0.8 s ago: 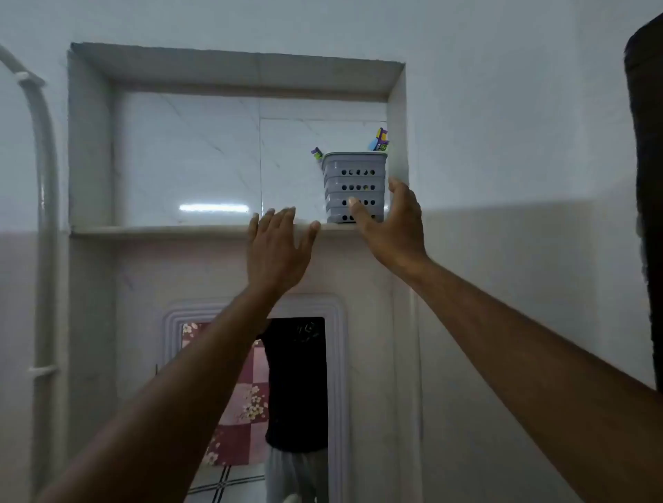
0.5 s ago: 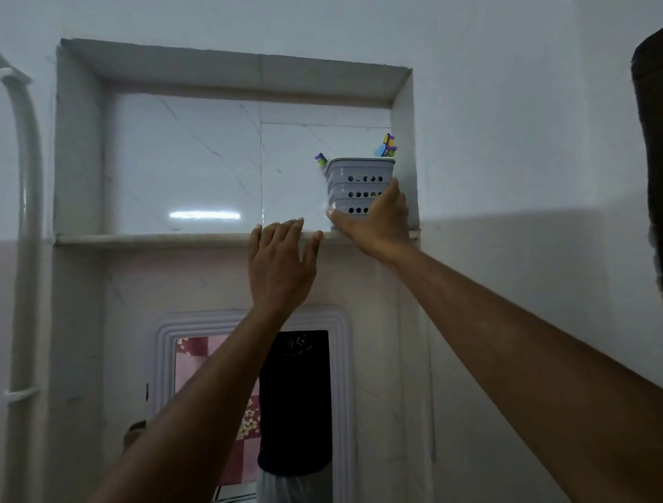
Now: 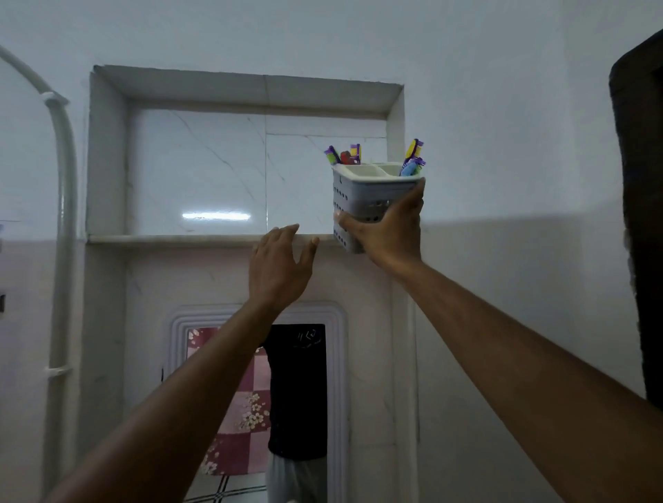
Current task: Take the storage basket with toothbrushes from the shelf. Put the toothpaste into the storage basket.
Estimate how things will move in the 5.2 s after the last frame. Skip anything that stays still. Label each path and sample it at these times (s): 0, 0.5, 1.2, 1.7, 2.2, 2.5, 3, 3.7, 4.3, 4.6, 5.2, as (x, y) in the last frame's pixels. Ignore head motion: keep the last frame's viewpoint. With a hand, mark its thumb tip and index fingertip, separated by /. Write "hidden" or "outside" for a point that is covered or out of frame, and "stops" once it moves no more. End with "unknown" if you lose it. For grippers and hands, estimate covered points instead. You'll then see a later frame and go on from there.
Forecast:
grey perforated toothbrush basket: (375, 203) (424, 368) outside outside outside outside outside outside outside outside outside
left hand: (314, 237)/(294, 224) (337, 369)/(315, 339) outside outside outside outside outside outside outside outside outside
right hand: (335, 214)/(416, 178) (389, 373)/(455, 324) outside outside outside outside outside outside outside outside outside

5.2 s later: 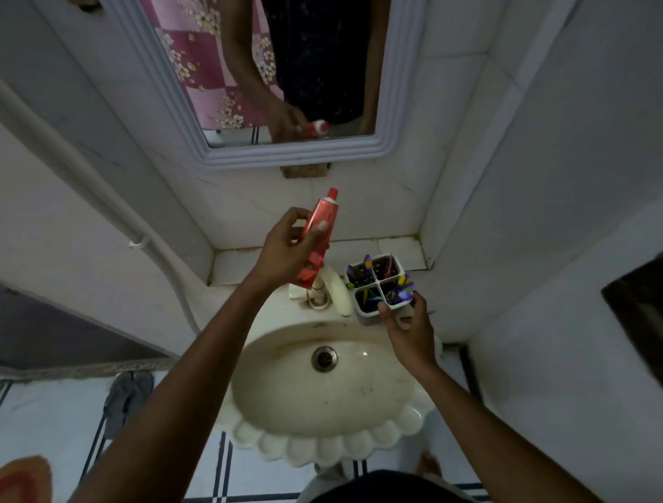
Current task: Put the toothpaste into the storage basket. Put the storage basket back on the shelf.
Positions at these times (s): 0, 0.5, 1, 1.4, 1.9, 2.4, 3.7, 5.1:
grey perforated toothbrush basket: (378, 287) (382, 293) (386, 296) (386, 296) (380, 293) (403, 276) hidden hidden
red toothpaste tube with purple cap: (386, 269) (386, 269) (386, 269) (386, 269) (386, 269) (415, 240) hidden hidden
orange-red toothpaste tube with red cap: (317, 238) (367, 287) (372, 300) (372, 300) (369, 298) (393, 259) hidden hidden
left hand: (324, 224)/(315, 220) (356, 277)/(356, 276) (365, 291)/(366, 276) (364, 291)/(366, 283) (362, 270)/(348, 252) (342, 236)/(323, 206) unknown
right hand: (382, 303)/(401, 290) (397, 301)/(403, 291) (396, 303)/(405, 291) (393, 304)/(403, 291) (354, 324)/(415, 288) (378, 287)/(433, 262) unknown

